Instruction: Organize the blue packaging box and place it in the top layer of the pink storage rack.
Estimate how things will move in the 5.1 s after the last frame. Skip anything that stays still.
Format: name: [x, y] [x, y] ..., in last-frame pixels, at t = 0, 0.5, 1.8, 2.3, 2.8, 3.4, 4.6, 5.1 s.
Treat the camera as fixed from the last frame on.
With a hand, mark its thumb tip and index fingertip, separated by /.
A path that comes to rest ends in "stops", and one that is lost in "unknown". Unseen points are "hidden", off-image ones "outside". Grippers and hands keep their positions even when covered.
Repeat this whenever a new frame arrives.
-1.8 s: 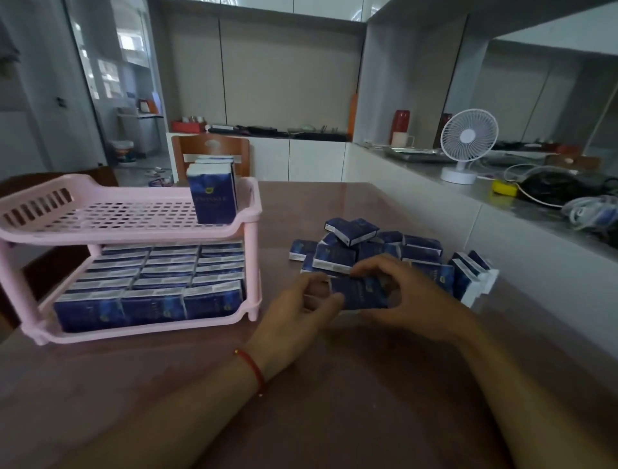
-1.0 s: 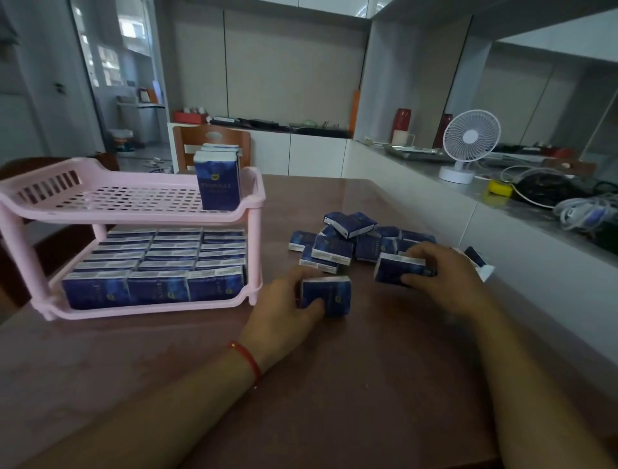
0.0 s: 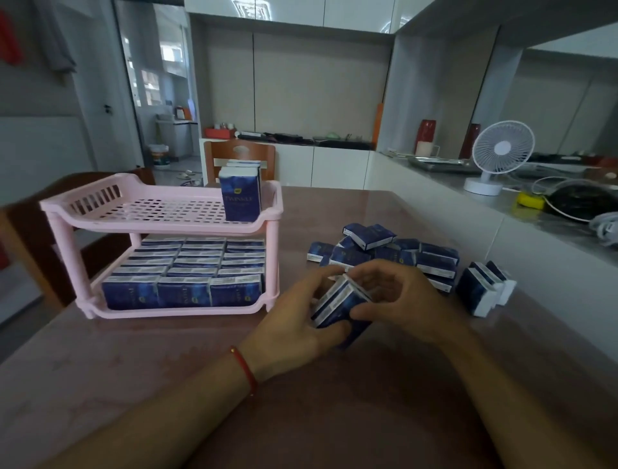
blue tissue pack: [332, 297] [246, 179] [241, 173] hidden hidden hidden hidden hidden
blue tissue pack: [346, 313] [240, 214] [238, 199] stops
blue tissue pack: [349, 257] [349, 257] [349, 257] [349, 257] [351, 263] [331, 299] [336, 287] [332, 287]
blue tissue pack: [331, 270] [331, 270] [331, 270] [331, 270] [331, 270] [337, 268] [345, 302] [335, 313]
left hand: [346, 323]/[345, 270] [235, 224]/[232, 167] [235, 216]/[239, 180] [205, 205]/[207, 178] [333, 302]/[340, 295] [328, 286]/[327, 278] [345, 308]/[341, 274] [335, 329]/[329, 287]
right hand: [354, 317]/[349, 278] [345, 284]/[334, 290] [336, 304]/[329, 311] [359, 286]/[356, 271] [349, 272]/[357, 251] [345, 283]/[341, 259] [332, 331]/[329, 278] [343, 323]/[336, 286]

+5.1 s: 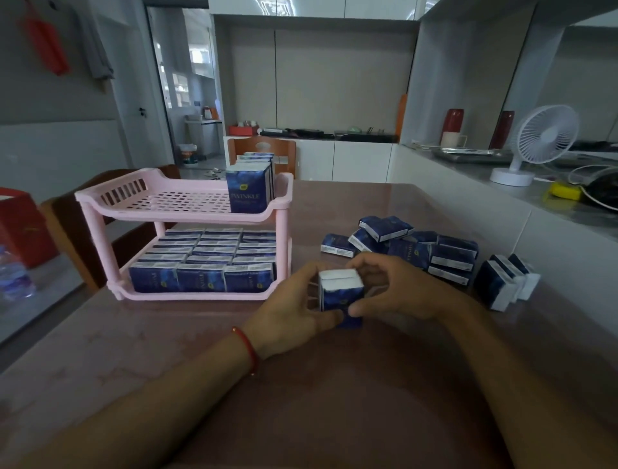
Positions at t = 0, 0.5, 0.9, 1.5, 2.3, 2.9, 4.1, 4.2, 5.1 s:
blue tissue pack: [339, 276] [174, 182] hidden hidden hidden hidden hidden hidden hidden
blue tissue pack: [342, 302] [186, 223] [211, 170] [227, 178] [220, 175] stops
blue tissue pack: [492, 286] [492, 286] [492, 286] [492, 286] [492, 286] hidden [392, 295] [392, 299] [376, 302]
blue tissue pack: [508, 278] [508, 278] [508, 278] [508, 278] [508, 278] hidden [497, 272] [493, 271] [393, 316]
left hand: [341, 317]/[337, 276] [183, 238]/[188, 184] [206, 179]/[210, 148] [221, 191]/[229, 161] [201, 157]/[197, 111] [377, 307]/[388, 279] [389, 312]/[387, 284] [386, 315]/[385, 290] [387, 336]/[387, 282]
right hand: [350, 311]/[344, 275] [316, 255]/[307, 249] [319, 235]/[308, 237] [322, 253]/[311, 257] [321, 249]/[311, 256] [474, 250]/[492, 240] [489, 286]/[513, 266] [490, 287]/[511, 269] [410, 306]/[407, 286]

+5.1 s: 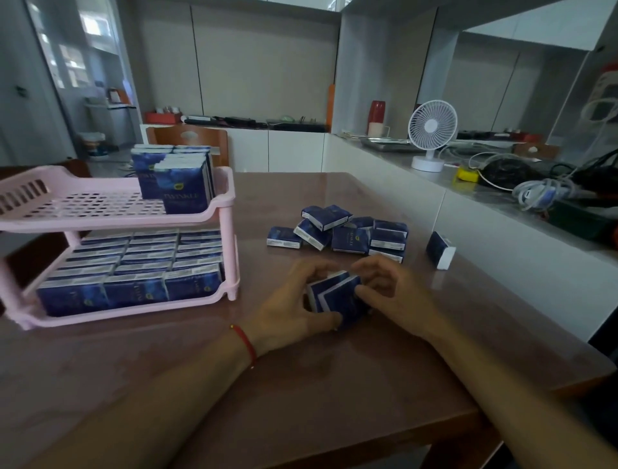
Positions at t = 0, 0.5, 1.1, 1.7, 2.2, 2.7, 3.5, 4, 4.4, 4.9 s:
blue tissue pack: [325, 288] [321, 280] [152, 154] hidden hidden hidden hidden hidden hidden hidden
blue tissue pack: [344, 300] [332, 299] [133, 202] [141, 186] [153, 186] [154, 186] [140, 183] stops
blue tissue pack: [440, 250] [440, 250] [440, 250] [440, 250] [440, 250] [440, 250] [435, 243] [417, 250] [417, 234] [333, 272]
left hand: [341, 319]/[336, 269] [324, 309]/[327, 263] [133, 209]/[116, 138] [134, 192]/[129, 173] [148, 201]/[151, 179] [132, 203]/[132, 168] [339, 298]/[349, 282] [343, 303]/[352, 290] [336, 300]/[345, 278] [330, 282]/[334, 258]
right hand: [358, 288]/[354, 270] [343, 286]/[334, 262] [140, 187]/[135, 132] [283, 195]/[274, 179] [300, 267]/[287, 254] [302, 268]/[290, 258] [432, 253]/[451, 247] [406, 257]/[407, 246] [411, 251]/[431, 222] [392, 251]/[391, 234]

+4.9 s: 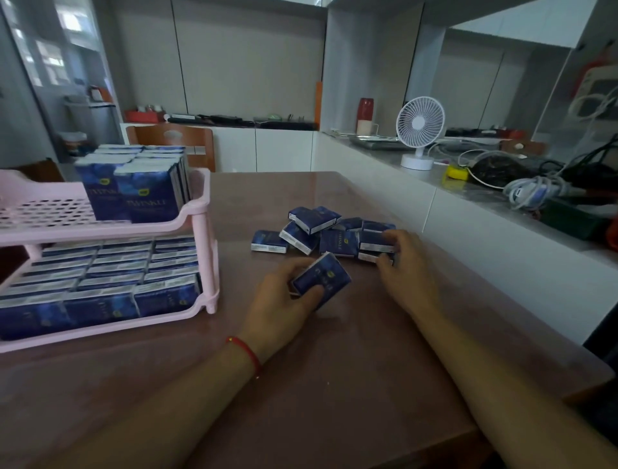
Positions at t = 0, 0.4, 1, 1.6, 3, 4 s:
blue tissue pack: [321, 279] [317, 276] [294, 276] [300, 275] [44, 139] hidden
blue tissue pack: [377, 242] [375, 247] [330, 263] [316, 287] [88, 191] [96, 197]
left hand: [318, 290]/[321, 264] [314, 281]/[315, 259] [293, 267]/[298, 252] [321, 306]/[310, 262] [90, 192]/[85, 151] [92, 191]/[101, 173]
right hand: [382, 254]/[381, 237] [382, 259]/[384, 245] [337, 275]/[341, 241] [321, 281]/[313, 250] [244, 256]/[243, 236] [229, 268]/[227, 244]

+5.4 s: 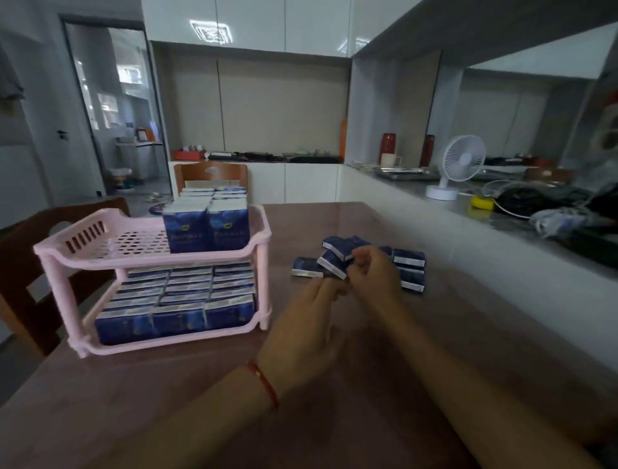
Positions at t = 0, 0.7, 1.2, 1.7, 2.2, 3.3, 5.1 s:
blue tissue pack: [411, 279] [408, 279] [364, 277] [347, 283] [343, 284] [361, 287] hidden
blue tissue pack: [371, 268] [371, 268] [371, 268] [371, 268] [379, 265] [360, 310] [163, 211]
left hand: [339, 328]/[350, 291] [360, 314]/[365, 290] [358, 292]/[351, 270] [340, 290]/[333, 281] [335, 289]/[339, 271] [359, 323]/[355, 284] [161, 225]/[171, 195]
right hand: [353, 265]/[354, 257] [407, 292]/[415, 278] [371, 305]/[376, 267] [385, 278]/[391, 250] [382, 281]/[387, 257] [355, 309]/[357, 284] [242, 293]/[243, 289]

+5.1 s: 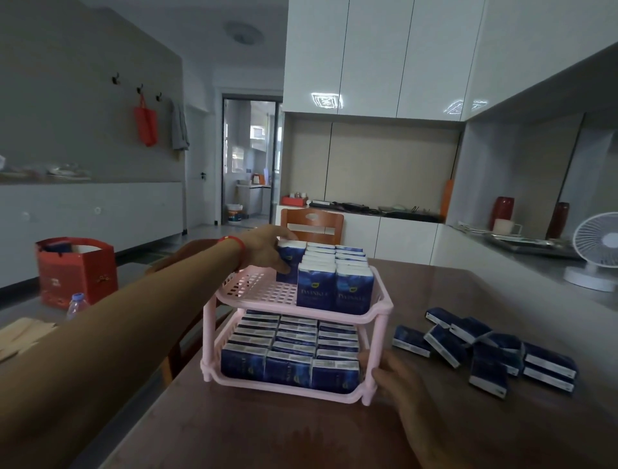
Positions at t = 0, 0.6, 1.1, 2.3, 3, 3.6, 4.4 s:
blue tissue pack: [489, 373] [489, 373] [489, 373] [472, 379] [434, 378] [434, 375] [428, 368]
blue tissue pack: [446, 345] [446, 345] [446, 345] [446, 345] [442, 341] [453, 350] [457, 379]
left hand: [286, 273]/[297, 246] [291, 277]/[305, 252] [279, 260]/[291, 223] [459, 382]/[448, 370] [434, 384]/[428, 362] [435, 384]/[428, 360] [460, 393]/[440, 356]
right hand: [360, 364]/[356, 357] [376, 369]/[367, 382] [393, 364]/[376, 360] [459, 403]/[474, 364] [447, 355]/[447, 349] [442, 356]/[461, 354] [445, 409]/[452, 384]

